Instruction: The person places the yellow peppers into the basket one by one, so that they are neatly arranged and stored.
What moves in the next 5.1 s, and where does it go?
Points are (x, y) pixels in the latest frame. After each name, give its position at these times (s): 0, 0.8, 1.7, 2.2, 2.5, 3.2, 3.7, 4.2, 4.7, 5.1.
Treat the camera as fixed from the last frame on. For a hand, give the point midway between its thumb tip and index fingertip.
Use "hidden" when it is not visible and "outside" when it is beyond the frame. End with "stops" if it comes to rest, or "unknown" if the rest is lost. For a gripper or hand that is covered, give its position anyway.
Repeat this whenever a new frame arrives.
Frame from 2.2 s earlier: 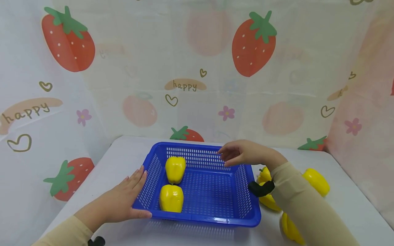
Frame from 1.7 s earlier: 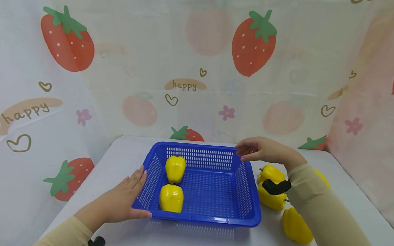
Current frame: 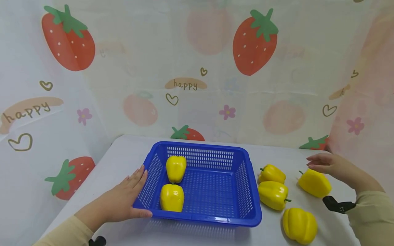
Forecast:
yellow bell pepper: (315, 183) (315, 183) (314, 184) (311, 183) (312, 183) (311, 181) (307, 175) (296, 166) (283, 159) (272, 153)
right hand: (297, 160) (304, 167) (302, 172) (299, 172) (300, 172) (302, 170) (299, 165) (287, 157) (277, 150) (266, 144)

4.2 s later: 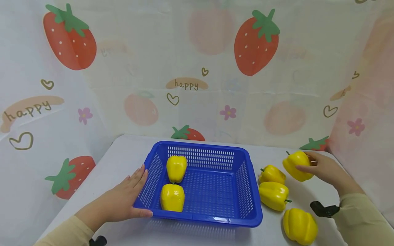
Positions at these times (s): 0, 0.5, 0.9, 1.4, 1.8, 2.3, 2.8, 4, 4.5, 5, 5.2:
yellow bell pepper: (299, 166) (286, 159) (275, 153) (256, 148) (242, 149) (225, 150) (208, 154) (205, 171) stops
right hand: (288, 157) (277, 150) (267, 145) (249, 141) (235, 142) (219, 143) (204, 146) (200, 162) (200, 164) stops

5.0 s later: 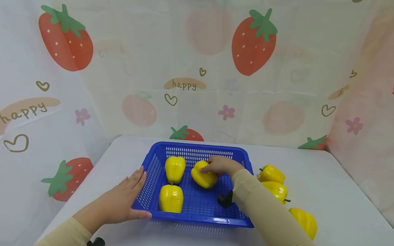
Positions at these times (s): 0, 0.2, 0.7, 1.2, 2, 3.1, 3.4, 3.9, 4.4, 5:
right hand: (200, 166) (201, 167) (201, 165) (201, 166) (202, 164) (201, 162) (203, 159) (208, 151) (226, 148) (252, 153)

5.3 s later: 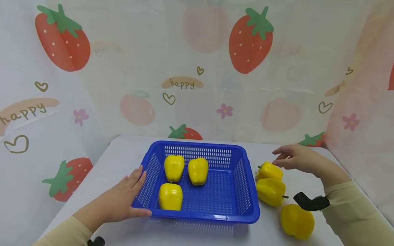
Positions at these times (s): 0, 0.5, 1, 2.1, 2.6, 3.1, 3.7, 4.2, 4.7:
yellow bell pepper: (297, 221) (297, 221) (297, 221) (295, 220) (296, 221) (294, 221) (292, 221) (289, 219) (289, 218)
right hand: (264, 157) (284, 175) (291, 192) (287, 206) (288, 207) (283, 205) (285, 209) (282, 205) (283, 205)

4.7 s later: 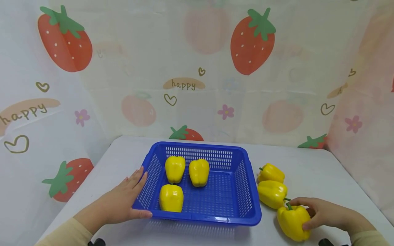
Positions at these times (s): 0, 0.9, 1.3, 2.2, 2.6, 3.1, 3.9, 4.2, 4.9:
yellow bell pepper: (294, 223) (296, 214) (293, 197) (259, 167) (240, 167) (218, 172) (202, 180) (202, 184) (203, 199)
right hand: (285, 208) (286, 199) (283, 185) (253, 160) (236, 160) (214, 164) (200, 172) (198, 176) (199, 188)

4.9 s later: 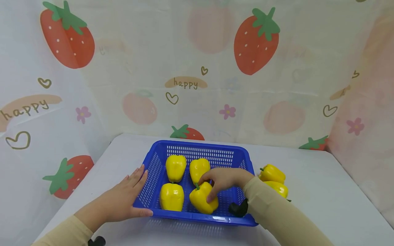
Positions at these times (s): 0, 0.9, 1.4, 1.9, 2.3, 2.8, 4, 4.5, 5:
right hand: (199, 188) (200, 192) (203, 193) (202, 192) (202, 192) (203, 190) (200, 185) (206, 174) (220, 165)

